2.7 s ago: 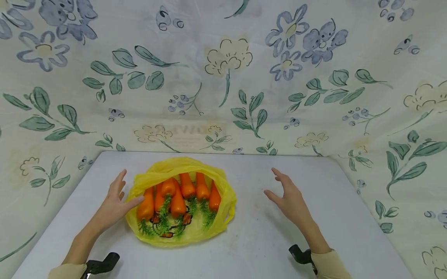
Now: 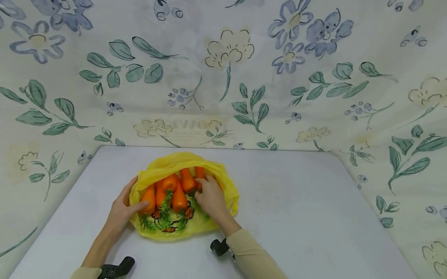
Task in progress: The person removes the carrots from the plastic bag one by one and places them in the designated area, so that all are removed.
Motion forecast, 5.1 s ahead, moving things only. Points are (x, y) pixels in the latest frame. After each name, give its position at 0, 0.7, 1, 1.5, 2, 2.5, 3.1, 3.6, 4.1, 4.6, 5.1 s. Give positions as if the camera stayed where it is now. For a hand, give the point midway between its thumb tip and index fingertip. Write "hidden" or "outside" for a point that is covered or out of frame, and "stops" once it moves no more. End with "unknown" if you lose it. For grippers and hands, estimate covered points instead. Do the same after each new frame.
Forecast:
orange carrot with green leaves: (200, 177) (200, 178) (201, 178) (202, 177) (206, 178) (205, 180) (209, 183) (224, 181) (252, 169) (260, 172) (259, 179)
right hand: (187, 185) (190, 182) (190, 181) (190, 178) (194, 179) (193, 183) (197, 188) (213, 187) (242, 175) (249, 176) (247, 181)

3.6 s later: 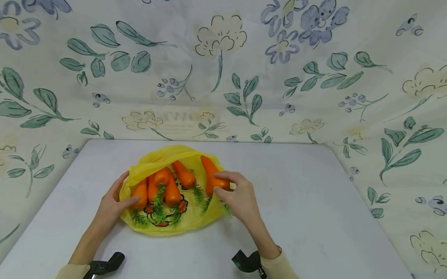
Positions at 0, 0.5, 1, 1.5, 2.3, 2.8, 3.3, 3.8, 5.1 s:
orange carrot with green leaves: (216, 175) (245, 163) (253, 166) (252, 173) (250, 177) stops
right hand: (204, 181) (235, 169) (242, 170) (240, 175) (239, 180) (240, 177) (229, 172) (183, 182) (170, 181)

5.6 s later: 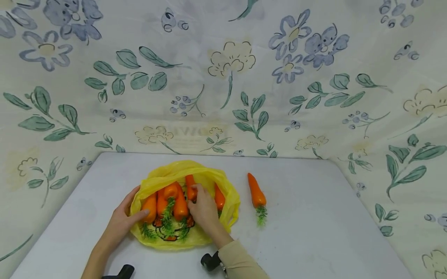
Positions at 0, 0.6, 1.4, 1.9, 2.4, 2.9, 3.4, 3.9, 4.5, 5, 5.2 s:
orange carrot with green leaves: (191, 189) (192, 190) (197, 190) (197, 191) (197, 192) (198, 193) (211, 191) (223, 187) (242, 177) (267, 172) (276, 173)
right hand: (180, 192) (180, 193) (185, 193) (184, 193) (186, 195) (189, 198) (204, 194) (218, 189) (238, 180) (261, 178) (270, 179)

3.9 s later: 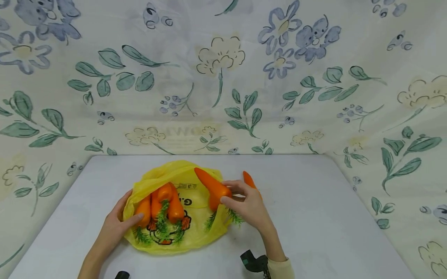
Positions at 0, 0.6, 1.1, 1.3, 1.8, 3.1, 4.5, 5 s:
orange carrot with green leaves: (216, 188) (235, 177) (261, 170) (270, 171) (278, 180) (268, 188) stops
right hand: (211, 190) (232, 180) (256, 177) (264, 177) (272, 184) (258, 192) (257, 181) (235, 180)

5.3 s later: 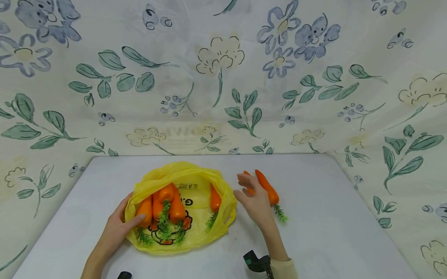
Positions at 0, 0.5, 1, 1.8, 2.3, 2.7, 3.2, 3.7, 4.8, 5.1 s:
orange carrot with green leaves: (215, 199) (215, 199) (215, 199) (216, 196) (216, 198) (216, 198) (216, 196) (213, 194) (198, 196) (207, 194)
right hand: (224, 182) (207, 188) (194, 196) (202, 197) (202, 197) (202, 196) (202, 196) (199, 196) (191, 200) (200, 199)

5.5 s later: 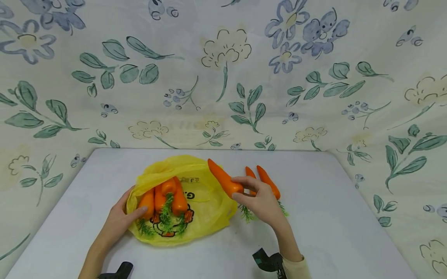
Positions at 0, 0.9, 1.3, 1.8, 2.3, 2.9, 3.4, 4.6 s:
orange carrot with green leaves: (228, 181) (259, 170) (269, 172) (281, 173) (283, 182) stops
right hand: (221, 187) (249, 175) (259, 175) (271, 175) (272, 181) (271, 188) (271, 186) (266, 178)

